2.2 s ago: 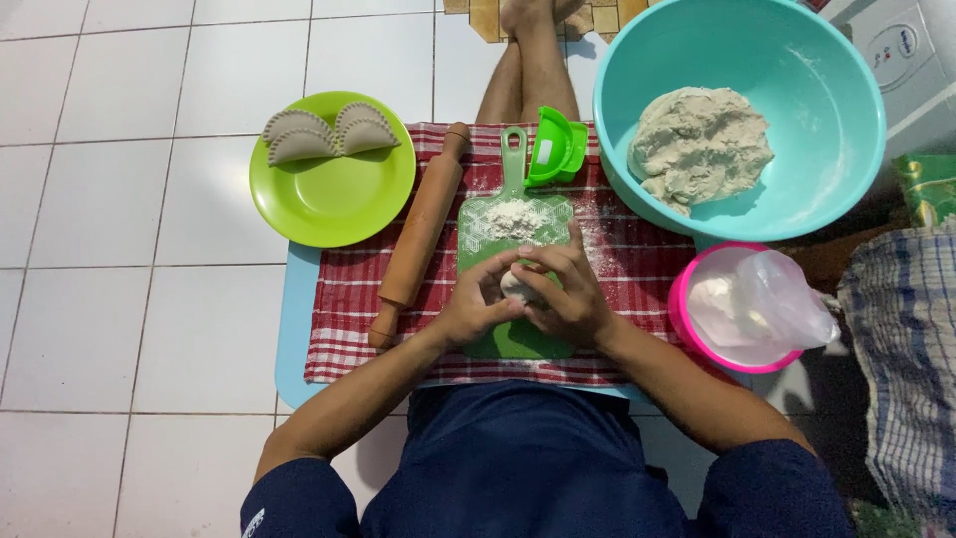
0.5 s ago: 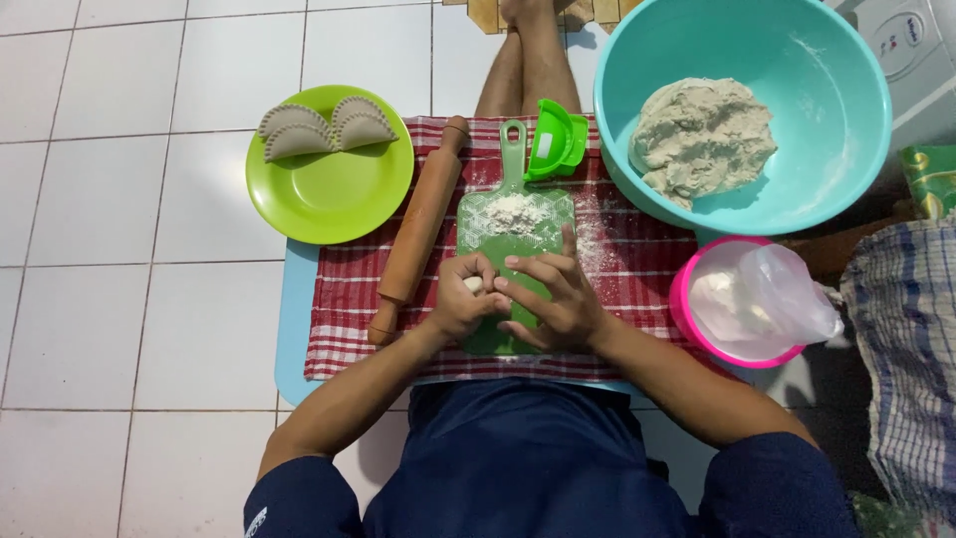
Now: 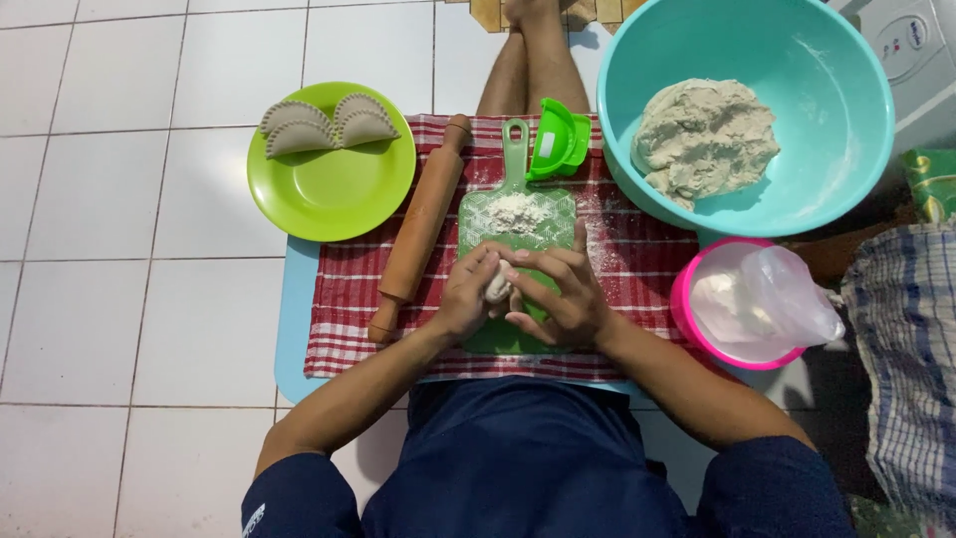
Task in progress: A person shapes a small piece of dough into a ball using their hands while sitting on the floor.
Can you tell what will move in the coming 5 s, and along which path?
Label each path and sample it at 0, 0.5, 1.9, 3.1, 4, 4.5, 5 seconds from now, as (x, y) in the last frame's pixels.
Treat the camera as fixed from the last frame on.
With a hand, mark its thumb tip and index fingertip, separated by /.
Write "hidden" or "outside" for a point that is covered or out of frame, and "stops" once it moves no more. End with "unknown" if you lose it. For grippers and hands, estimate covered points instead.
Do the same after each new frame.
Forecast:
small dough ball: (497, 285) (495, 292) (532, 270) (524, 278) (524, 279) (523, 279) (515, 280)
left hand: (491, 252)/(514, 255) (493, 273)/(491, 307) (492, 244)/(496, 246) (497, 243)/(493, 237) (509, 246)/(492, 230) (499, 247)/(483, 217) (528, 291)/(528, 260)
right hand: (505, 308)/(507, 270) (507, 308)/(507, 271) (518, 279)/(534, 243) (508, 290)/(524, 254) (510, 287)/(524, 256) (510, 286)/(524, 256) (517, 280)/(517, 264)

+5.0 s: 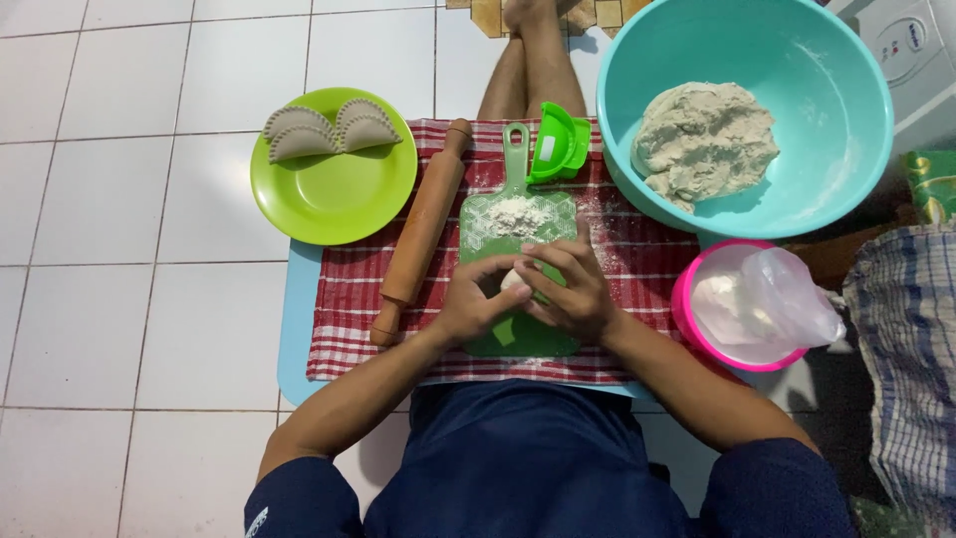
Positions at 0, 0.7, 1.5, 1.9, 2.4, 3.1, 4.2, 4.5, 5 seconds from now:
small dough ball: (514, 282) (505, 278) (511, 281) (484, 301) (500, 289) (519, 276) (515, 286) (511, 284) (519, 286)
left hand: (527, 293)/(527, 263) (519, 283)/(519, 257) (497, 260)/(523, 264) (489, 265)/(494, 302) (519, 286)/(519, 291) (543, 288)/(537, 251) (534, 288)/(539, 267) (532, 290)/(537, 263) (538, 305)/(540, 268)
right hand: (516, 282)/(515, 266) (510, 296)/(516, 263) (521, 286)/(523, 266) (521, 301)/(536, 293) (512, 296)/(510, 279) (523, 284)/(524, 265) (511, 285)/(515, 263) (510, 288)/(514, 265) (519, 292)/(521, 271)

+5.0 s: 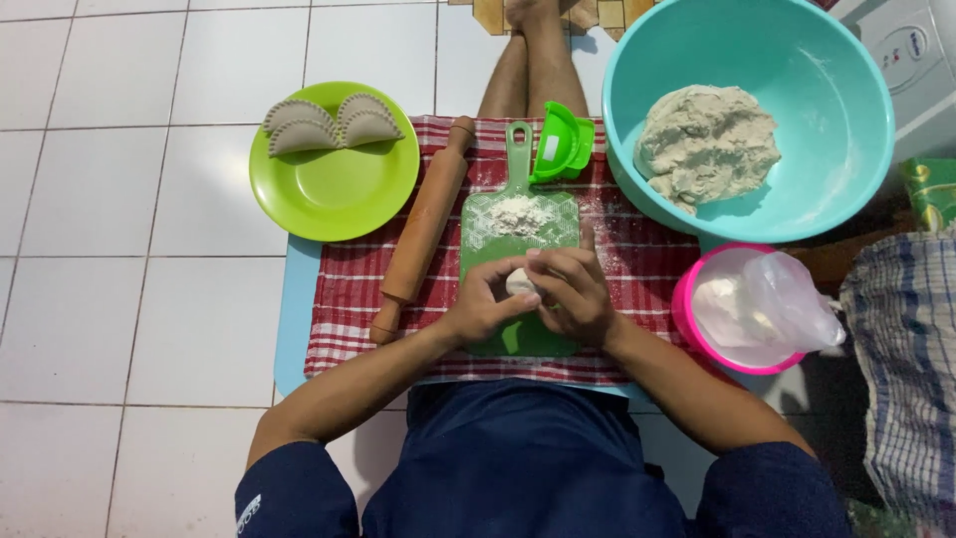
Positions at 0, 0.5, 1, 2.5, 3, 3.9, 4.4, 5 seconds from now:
small dough ball: (521, 284) (513, 278) (523, 285) (490, 297) (486, 291) (494, 290) (512, 282) (522, 279)
left hand: (540, 303)/(542, 267) (528, 281)/(533, 262) (525, 279)/(536, 251) (498, 269)/(505, 285) (515, 286)/(503, 302) (535, 300)/(521, 281) (526, 290)/(526, 247) (531, 288)/(537, 263)
right hand: (521, 290)/(523, 268) (512, 299)/(520, 255) (517, 301)/(526, 271) (543, 281)/(548, 283) (537, 269)/(540, 271) (545, 267)/(541, 261) (506, 298)/(511, 261) (522, 279)/(524, 256)

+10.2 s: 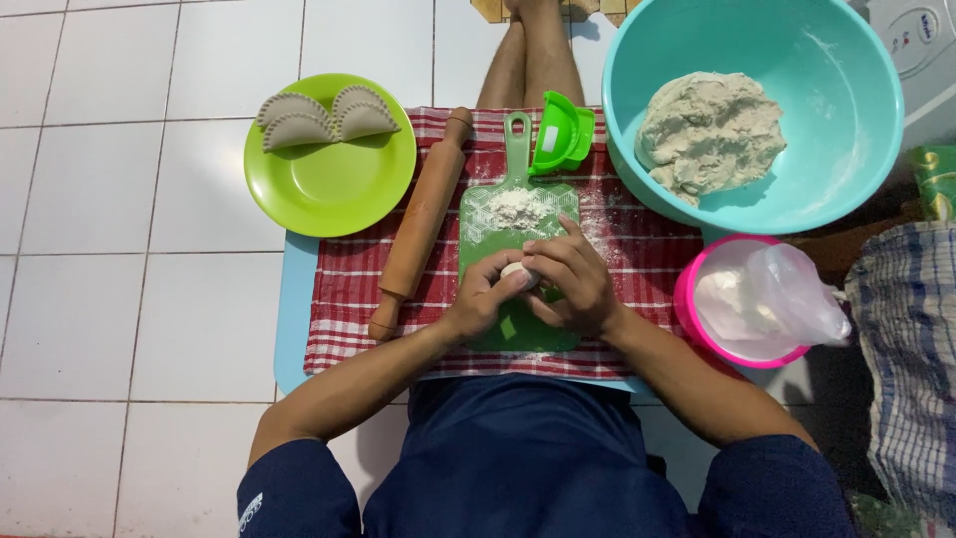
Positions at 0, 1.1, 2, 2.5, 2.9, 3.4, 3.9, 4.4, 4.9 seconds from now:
left hand: (523, 272)/(538, 264) (520, 262)/(537, 260) (532, 287)/(539, 263) (536, 289)/(536, 255) (540, 292)/(535, 248) (540, 295)/(535, 251) (534, 289)/(532, 262) stops

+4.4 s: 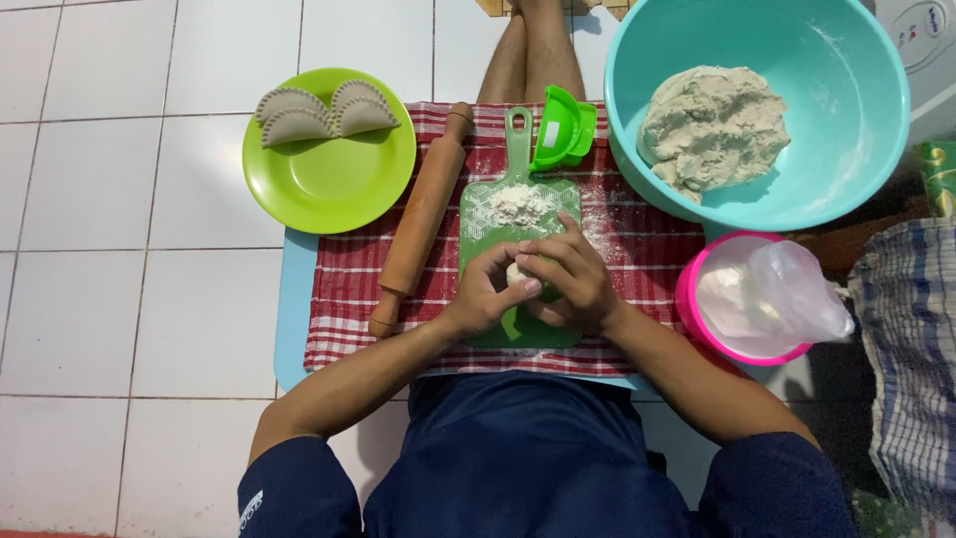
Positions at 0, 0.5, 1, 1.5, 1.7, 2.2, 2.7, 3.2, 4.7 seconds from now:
left hand: (537, 284)/(534, 261) (536, 283)/(536, 262) (537, 281)/(535, 263) (538, 286)/(534, 253) (537, 286)/(541, 262) (530, 282)/(536, 268) (522, 274)/(522, 257) (524, 273)/(528, 252) (521, 272)/(527, 243)
right hand: (518, 282)/(517, 258) (516, 283)/(518, 262) (517, 281)/(518, 261) (518, 281)/(518, 261) (520, 278)/(525, 257) (514, 278)/(519, 261) (518, 283)/(522, 251) (508, 288)/(518, 247) (515, 276)/(532, 245)

